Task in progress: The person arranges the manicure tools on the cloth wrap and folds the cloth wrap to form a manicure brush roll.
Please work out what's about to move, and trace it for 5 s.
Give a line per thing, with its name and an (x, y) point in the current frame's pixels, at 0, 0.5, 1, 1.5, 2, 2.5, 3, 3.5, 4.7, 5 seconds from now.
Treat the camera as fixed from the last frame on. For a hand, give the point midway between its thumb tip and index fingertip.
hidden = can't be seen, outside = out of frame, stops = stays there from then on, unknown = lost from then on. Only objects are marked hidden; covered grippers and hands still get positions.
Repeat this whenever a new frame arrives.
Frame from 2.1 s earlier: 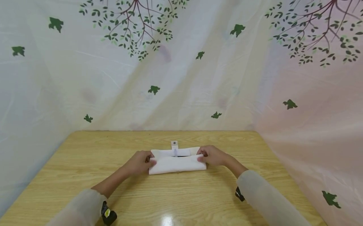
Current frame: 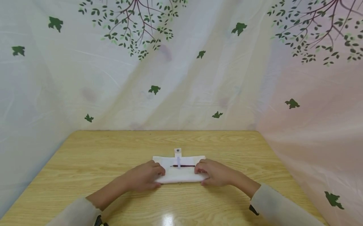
white cloth brush wrap with snap tab: (179, 171) (180, 168) (179, 163) stops
left hand: (163, 180) (164, 172) (162, 160) (162, 156) (162, 155) (162, 155) (168, 156) (172, 160) stops
right hand: (199, 179) (198, 173) (198, 161) (198, 157) (198, 156) (198, 156) (198, 156) (192, 151) (178, 150) (178, 152)

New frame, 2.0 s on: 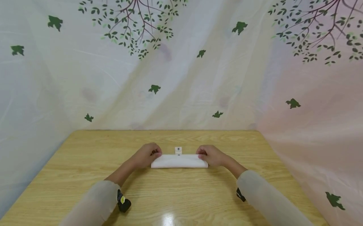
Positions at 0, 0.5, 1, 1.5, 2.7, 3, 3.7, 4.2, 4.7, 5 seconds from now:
left hand: (162, 155) (162, 155) (168, 156) (172, 159) stops
right hand: (198, 156) (198, 155) (198, 155) (192, 151) (178, 150) (178, 152) (177, 151) (177, 152) stops

